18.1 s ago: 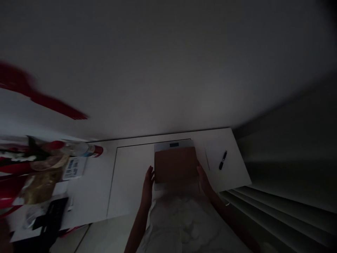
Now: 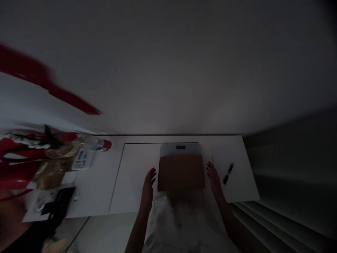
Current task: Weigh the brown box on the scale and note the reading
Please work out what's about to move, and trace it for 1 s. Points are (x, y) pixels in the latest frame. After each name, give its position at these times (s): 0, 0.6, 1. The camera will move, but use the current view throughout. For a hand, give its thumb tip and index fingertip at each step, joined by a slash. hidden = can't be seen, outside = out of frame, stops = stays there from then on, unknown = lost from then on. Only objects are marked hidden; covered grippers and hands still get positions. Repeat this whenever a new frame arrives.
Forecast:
left hand: (146, 172)/(153, 168) (154, 173)/(159, 170) (156, 173)/(160, 170)

